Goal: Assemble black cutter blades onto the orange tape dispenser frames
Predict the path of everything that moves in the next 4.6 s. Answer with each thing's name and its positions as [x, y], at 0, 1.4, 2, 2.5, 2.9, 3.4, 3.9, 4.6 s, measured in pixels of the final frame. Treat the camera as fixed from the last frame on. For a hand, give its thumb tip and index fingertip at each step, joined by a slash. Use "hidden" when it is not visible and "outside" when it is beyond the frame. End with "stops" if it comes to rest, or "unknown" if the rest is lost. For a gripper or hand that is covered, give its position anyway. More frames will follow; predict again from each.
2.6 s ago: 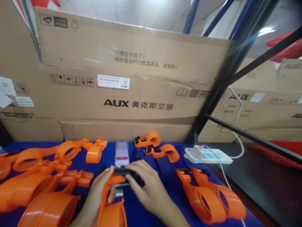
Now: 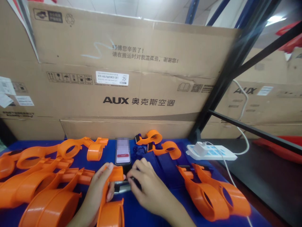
orange tape dispenser frame: [110, 199] [99, 211] [63, 225] [68, 194] [69, 186] [76, 180] [83, 174] [83, 174]
orange tape dispenser frame: [7, 165] outside outside [15, 218] [26, 213] [66, 193] [120, 185] [117, 190]
black cutter piece: hidden hidden hidden hidden hidden [94, 151] [127, 146] [119, 153]
silver metal blade: hidden hidden hidden hidden hidden [98, 146] [126, 142] [118, 149]
blue cloth strip: hidden hidden [15, 130] [65, 169] [68, 171] [94, 174] [125, 160] [120, 169]
left hand: [113, 163]/[114, 178] [16, 152]/[6, 152] outside [11, 199]/[23, 182] [22, 197]/[30, 183] [71, 195]/[64, 176] [119, 149]/[123, 146] [117, 155]/[119, 153]
right hand: [132, 178]/[128, 182] [112, 181]/[114, 184] [89, 179]/[90, 184] [92, 157]/[92, 161] [78, 171]/[80, 161] [106, 165]/[103, 154] [126, 153]/[121, 146] [123, 160]/[123, 167]

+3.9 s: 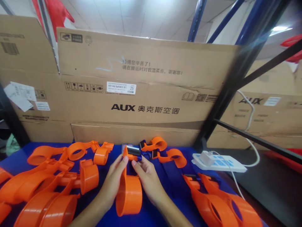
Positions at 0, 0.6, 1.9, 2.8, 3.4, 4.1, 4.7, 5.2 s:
orange tape dispenser frame: [128, 189] [125, 193] [119, 197] [127, 199] [130, 202] [126, 204] [127, 203] [127, 205]
black cutter piece: [134, 152] [126, 158] [122, 161] [129, 165] [127, 170] stops
silver metal blade: [133, 148] [125, 154] [122, 156] [129, 161] [126, 165] stops
blue cloth strip: [133, 165] [127, 173] [156, 165] hidden hidden hidden hidden hidden
small blue cloth piece: hidden hidden hidden hidden [133, 177] [133, 170] [134, 171] [135, 173]
left hand: [126, 154]/[130, 152] [124, 160]/[126, 158] [119, 162]/[122, 168] [128, 166]/[128, 170] [131, 168]/[130, 174] [127, 167]/[131, 185] [128, 167]/[127, 178] [128, 168]/[129, 178]
right hand: [133, 158]/[129, 151] [130, 165]/[130, 172] [162, 155]/[160, 149] [144, 171]/[140, 156] [137, 177]/[132, 159] [135, 178]/[133, 158] [135, 177]/[132, 157] [138, 177]/[131, 166]

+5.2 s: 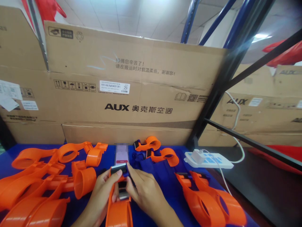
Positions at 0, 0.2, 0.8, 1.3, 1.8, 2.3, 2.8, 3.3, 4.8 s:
orange tape dispenser frame: [118, 207] [112, 207] [116, 207] [118, 209] [103, 204] [110, 205] [116, 208] [104, 204] hidden
black cutter piece: [118, 170] [117, 169] [118, 169] [120, 172] [125, 172] hidden hidden hidden hidden
silver metal blade: [118, 165] [116, 165] [118, 165] [118, 168] [103, 160] [113, 164] [123, 170] [121, 193] hidden
small blue cloth piece: [127, 173] [146, 164] [138, 177] hidden hidden hidden hidden hidden hidden
left hand: [121, 169]/[121, 179] [119, 167]/[123, 177] [121, 169]/[121, 177] [124, 171]/[124, 175] [105, 163]/[111, 172] [115, 167]/[117, 179] [125, 173]/[123, 177] [107, 162]/[112, 170] unknown
right hand: [131, 177]/[124, 166] [146, 161]/[140, 167] [146, 175]/[137, 171] [130, 175]/[123, 169] [134, 172]/[132, 169] [127, 173]/[122, 174] [129, 169]/[127, 172] [132, 187]/[130, 191] [123, 216]/[114, 202]

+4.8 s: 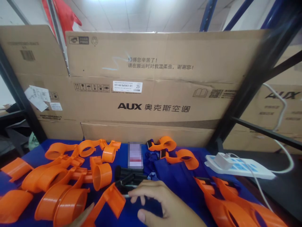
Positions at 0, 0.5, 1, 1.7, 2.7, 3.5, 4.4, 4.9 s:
orange tape dispenser frame: [185, 158] [185, 158] [185, 158] [185, 158] [196, 155] [130, 181] [137, 195] [135, 196]
black cutter piece: [163, 154] [163, 154] [163, 154] [163, 154] [172, 150] [113, 154] [136, 163] [134, 163]
silver metal blade: hidden hidden hidden hidden hidden [112, 149] [135, 159] [134, 158]
blue cloth strip: hidden hidden hidden hidden [181, 170] [126, 160] [138, 179] [139, 179]
right hand: [140, 215]/[130, 200] [138, 197]/[132, 195] [138, 193]/[133, 195] [179, 157]/[184, 145] [201, 157]/[199, 147] [132, 208]/[134, 180] [142, 172]/[138, 176] [144, 172]/[139, 177]

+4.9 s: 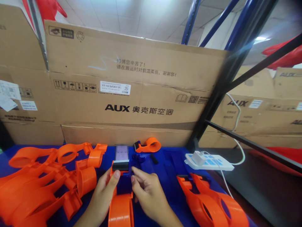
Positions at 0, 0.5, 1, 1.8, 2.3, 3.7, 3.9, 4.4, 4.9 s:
orange tape dispenser frame: [120, 203] [119, 209] [119, 207] [126, 211] [123, 213] [113, 210] [112, 210] [115, 213] [121, 214]
black cutter piece: [121, 166] [115, 171] [118, 169] [121, 175] [120, 174] [116, 172] [116, 172] [119, 175] [125, 177]
silver metal blade: [121, 161] [117, 165] [119, 164] [120, 170] [119, 170] [113, 168] [112, 168] [116, 171] [119, 173]
blue cloth strip: [125, 183] [125, 182] [160, 169] hidden hidden hidden hidden hidden hidden
small blue cloth piece: hidden hidden hidden [129, 182] [130, 179] [140, 182] hidden hidden hidden
left hand: [121, 168]/[125, 164] [109, 171]/[119, 171] [117, 168]/[120, 176] [124, 172]/[125, 178] [122, 172]/[124, 182] [113, 165]/[122, 182] [114, 165]/[123, 183] [119, 168]/[122, 183] [122, 170]/[124, 180]
right hand: [131, 175]/[125, 181] [129, 177]/[125, 173] [169, 163]/[166, 157] [132, 184]/[127, 164] [130, 185]/[126, 165] [143, 180]/[141, 183] [146, 176]/[143, 178] [147, 171]/[141, 167] [132, 181]/[126, 172]

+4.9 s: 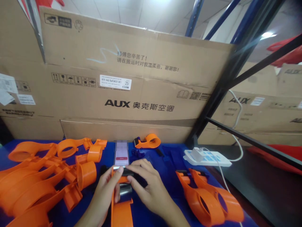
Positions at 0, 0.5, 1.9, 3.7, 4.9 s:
orange tape dispenser frame: [121, 206] [104, 203] [95, 203] [104, 198] hidden
silver metal blade: [119, 167] [104, 159] [119, 194] hidden hidden
left hand: [121, 165]/[123, 174] [104, 159]/[114, 165] [97, 157]/[109, 161] unknown
right hand: [131, 175]/[125, 167] [129, 187]/[125, 183] [129, 192]/[127, 193] outside/[106, 196] [155, 139]/[158, 137]

